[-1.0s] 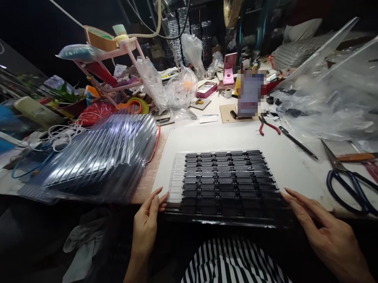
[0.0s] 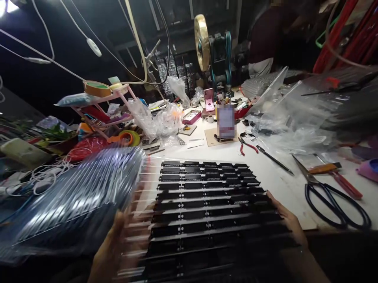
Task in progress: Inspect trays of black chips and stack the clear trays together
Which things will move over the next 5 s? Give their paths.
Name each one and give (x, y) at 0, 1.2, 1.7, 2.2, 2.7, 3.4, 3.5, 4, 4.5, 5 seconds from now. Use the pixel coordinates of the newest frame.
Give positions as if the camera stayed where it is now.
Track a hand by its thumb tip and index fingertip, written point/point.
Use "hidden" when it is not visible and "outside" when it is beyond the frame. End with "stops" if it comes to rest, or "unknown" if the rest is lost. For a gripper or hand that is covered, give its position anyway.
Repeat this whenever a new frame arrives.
clear tray of black chips: (207, 214) (209, 213) (208, 208) (205, 212) (204, 208) (209, 209) (210, 210) (207, 208) (205, 206) (206, 201)
left hand: (118, 208)/(139, 192) (155, 219)/(154, 195) (153, 206)/(157, 191) (154, 207)/(157, 189) (155, 213)/(155, 191) (158, 213)/(156, 190) (158, 214)/(156, 191) (155, 209)/(155, 192) (152, 209)/(155, 193) (146, 206)/(158, 194)

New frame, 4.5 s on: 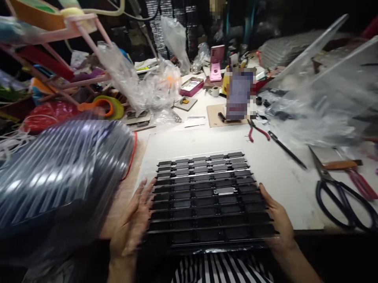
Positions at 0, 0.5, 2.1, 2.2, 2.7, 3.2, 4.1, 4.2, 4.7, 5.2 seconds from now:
clear tray of black chips: (204, 198) (206, 192) (201, 191) (201, 191) (201, 191) (202, 183) (205, 186) (202, 185) (201, 183) (199, 178)
left hand: (140, 200)/(144, 180) (131, 198)/(148, 181) (145, 209)/(142, 184) (143, 211)/(140, 184) (144, 209)/(141, 183) (133, 207)/(143, 183) (140, 216)/(143, 182) (140, 215)/(143, 182) (144, 215)/(145, 184) (135, 207)/(142, 182)
right hand: (253, 187)/(246, 179) (259, 184)/(246, 175) (259, 191)/(258, 190) (259, 193)/(256, 187) (257, 191)/(251, 182) (254, 188)/(247, 179) (259, 196)/(249, 184) (259, 197)/(249, 185) (257, 189)/(250, 178) (256, 184)/(248, 174)

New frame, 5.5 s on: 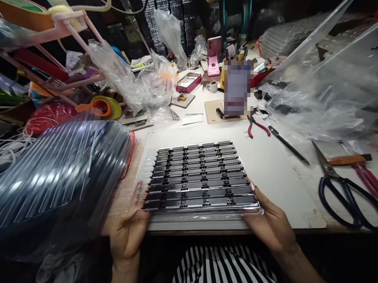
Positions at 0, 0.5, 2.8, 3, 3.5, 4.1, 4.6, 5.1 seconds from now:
left hand: (134, 208)/(139, 183) (132, 208)/(139, 183) (142, 206)/(145, 185) (143, 206)/(145, 185) (144, 205)/(145, 184) (143, 201)/(151, 184) (146, 202)/(151, 185) (143, 202)/(151, 199)
right hand: (253, 186)/(245, 173) (254, 186)/(245, 175) (265, 193)/(257, 185) (265, 192)/(254, 183) (264, 190)/(255, 180) (262, 191)/(249, 181) (262, 193)/(247, 192) (265, 193)/(252, 196)

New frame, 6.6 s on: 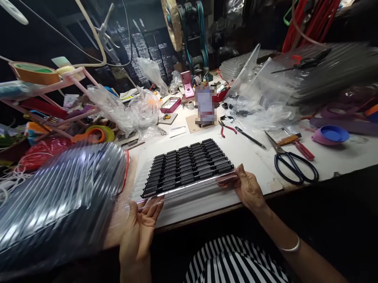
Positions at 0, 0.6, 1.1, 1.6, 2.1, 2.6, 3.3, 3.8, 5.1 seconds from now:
clear tray of black chips: (184, 167) (181, 186) (180, 189) (185, 181) (181, 183) (190, 200) (196, 202) (186, 188) (189, 186)
left hand: (136, 202)/(145, 200) (141, 216)/(138, 204) (153, 219)/(145, 204) (166, 164)/(163, 155) (133, 204)/(131, 196) (140, 188)/(143, 181) (139, 194)/(143, 187) (135, 200)/(140, 192) (136, 198)/(137, 187)
right hand: (239, 165)/(225, 178) (213, 227)/(220, 248) (215, 176)/(210, 177) (192, 261)/(177, 249) (236, 181)/(230, 175) (247, 213)/(242, 216) (262, 215)/(257, 202) (233, 172)/(230, 159) (225, 170)/(221, 160)

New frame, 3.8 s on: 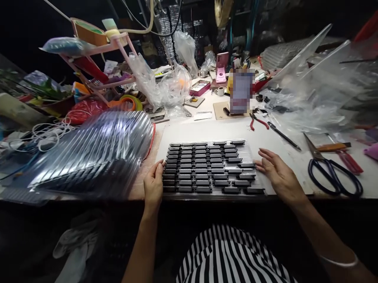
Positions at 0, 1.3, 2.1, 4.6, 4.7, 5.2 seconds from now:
clear tray of black chips: (208, 167) (209, 168) (212, 160) (216, 159) stops
empty clear ribbed tray: (97, 148) (97, 148) (97, 148) (130, 149) (138, 167) (137, 151)
left hand: (161, 165)/(164, 161) (162, 164)/(162, 156) (157, 156)/(154, 146) (172, 164)/(176, 160) (187, 168)/(189, 162) (187, 157)/(179, 142)
right hand: (264, 162)/(260, 150) (251, 160)/(247, 150) (258, 158)/(253, 142) (241, 193)/(230, 184) (208, 223)/(191, 219) (236, 159)/(230, 153)

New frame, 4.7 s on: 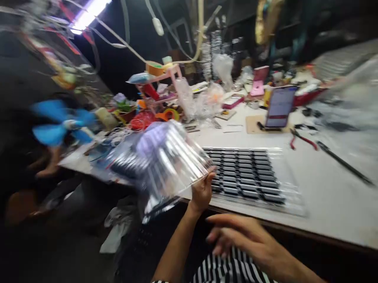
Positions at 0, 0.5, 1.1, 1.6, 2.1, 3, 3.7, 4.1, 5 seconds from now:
clear tray of black chips: (248, 173) (248, 173) (248, 173) (248, 173) (248, 173) (248, 173) (248, 173) (243, 176) (247, 212)
empty clear ribbed tray: (172, 167) (174, 154) (247, 174) (238, 172) (234, 173) (237, 171) (241, 173) (241, 175) (245, 209)
left hand: (212, 175)/(215, 171) (213, 165)/(208, 151) (196, 166)/(195, 159) (202, 160)/(203, 153) (203, 161)/(204, 153) (256, 169)/(242, 150) (254, 168)/(246, 151) (211, 164)/(207, 152) (184, 197)/(197, 185)
right hand: (227, 230)/(211, 222) (261, 176)/(256, 169) (295, 176)/(300, 162) (286, 167)/(281, 158) (266, 154)/(268, 146) (276, 151)/(270, 144) (256, 166)/(252, 153) (263, 170)/(262, 158) (329, 243)/(304, 212)

